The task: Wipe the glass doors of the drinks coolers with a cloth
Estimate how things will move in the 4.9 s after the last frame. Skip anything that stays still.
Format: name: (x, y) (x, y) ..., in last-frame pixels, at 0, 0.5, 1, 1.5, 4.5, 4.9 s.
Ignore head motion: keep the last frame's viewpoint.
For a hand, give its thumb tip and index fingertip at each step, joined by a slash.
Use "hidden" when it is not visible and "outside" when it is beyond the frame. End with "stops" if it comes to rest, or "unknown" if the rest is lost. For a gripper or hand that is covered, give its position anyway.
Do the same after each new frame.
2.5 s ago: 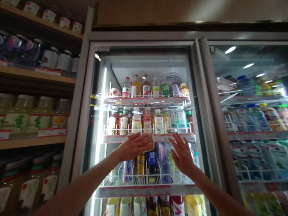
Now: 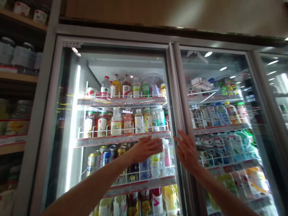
small beige cloth: (157, 146) (128, 149) (90, 150) (97, 155) hidden (138, 186)
left hand: (152, 148)/(161, 146) (122, 156)/(131, 152) (91, 167)/(102, 159) (102, 176)/(96, 161) unknown
right hand: (178, 146)/(172, 138) (155, 147)/(151, 137) (140, 152)/(135, 142) (96, 170)/(94, 158) unknown

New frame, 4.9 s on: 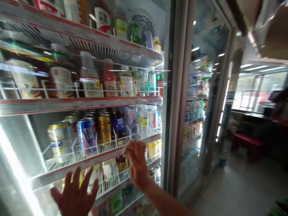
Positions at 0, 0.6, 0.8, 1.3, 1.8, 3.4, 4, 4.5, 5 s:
small beige cloth: (134, 146) (95, 151) (81, 160) (116, 187) (136, 151) (99, 33) (151, 46) (175, 52) (143, 18)
right hand: (138, 155)/(135, 145) (103, 162)/(86, 161) (95, 169)/(77, 168) (125, 167)/(108, 177) (144, 143)/(133, 146) (100, 47)/(98, 27) (169, 76)/(167, 66) (168, 79)/(174, 66) (168, 63)/(176, 46)

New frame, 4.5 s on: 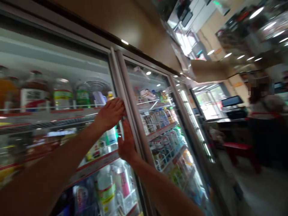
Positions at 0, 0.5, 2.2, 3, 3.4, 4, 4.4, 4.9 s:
small beige cloth: (119, 108) (71, 96) outside hidden outside outside hidden hidden
left hand: (118, 111)/(119, 105) (88, 110)/(87, 99) outside outside outside/(1, 150) outside outside unknown
right hand: (115, 137)/(119, 121) (106, 125)/(109, 109) (79, 129)/(78, 115) (66, 140)/(69, 124) (67, 145)/(68, 129) (83, 158)/(81, 143) stops

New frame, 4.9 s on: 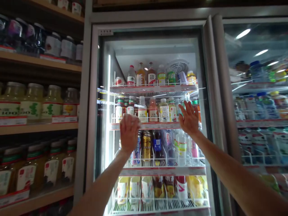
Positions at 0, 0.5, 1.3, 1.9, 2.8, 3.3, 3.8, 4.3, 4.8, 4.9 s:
small beige cloth: (131, 122) (146, 128) (127, 137) (141, 146) (135, 166) (124, 164) (150, 163) (166, 160) (182, 139) (195, 160)
left hand: (136, 128)/(136, 119) (147, 135)/(150, 127) (134, 144)/(135, 135) (142, 154)/(147, 145) (135, 174)/(141, 166) (129, 177)/(135, 169) (146, 170)/(154, 163) (166, 169)/(174, 163) (182, 154)/(191, 148) (191, 165)/(201, 160)
right hand: (179, 113)/(179, 103) (174, 130)/(173, 120) (175, 131)/(174, 120) (168, 146)/(166, 136) (166, 152)/(164, 142) (167, 153)/(163, 144) (176, 154)/(173, 144) (186, 156)/(183, 144) (203, 157)/(203, 144) (205, 157)/(205, 144)

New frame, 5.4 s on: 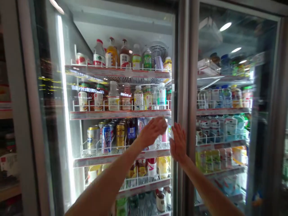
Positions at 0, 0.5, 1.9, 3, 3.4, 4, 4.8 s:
small beige cloth: (161, 125) (132, 126) (92, 106) (107, 83) (94, 71) (111, 74) (130, 79)
left hand: (159, 134)/(167, 129) (129, 132)/(136, 126) (91, 113)/(97, 105) (107, 92)/(112, 85) (104, 80)/(105, 72) (114, 80)/(117, 70) (97, 96)/(87, 79)
right hand: (171, 138)/(173, 127) (152, 127)/(151, 116) (137, 123)/(131, 114) (138, 123)/(132, 114) (132, 103)/(127, 89) (124, 91)/(117, 76) (135, 86)/(134, 76)

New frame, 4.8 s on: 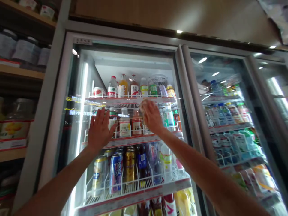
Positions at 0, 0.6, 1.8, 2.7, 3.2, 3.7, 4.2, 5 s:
small beige cloth: (146, 106) (178, 108) (162, 131) (179, 146) (180, 152) (151, 200) (133, 184) (72, 181)
left hand: (117, 124)/(109, 110) (125, 139)/(121, 125) (126, 159)/(123, 146) (125, 181)/(122, 167) (130, 197)/(126, 181) (127, 209)/(126, 189) outside/(92, 200) outside/(41, 209)
right hand: (150, 112)/(149, 103) (169, 116)/(173, 105) (163, 144)/(162, 132) (178, 158)/(176, 147) (186, 167)/(180, 157) (161, 200)/(149, 195) (140, 199)/(129, 192) (79, 202)/(67, 194)

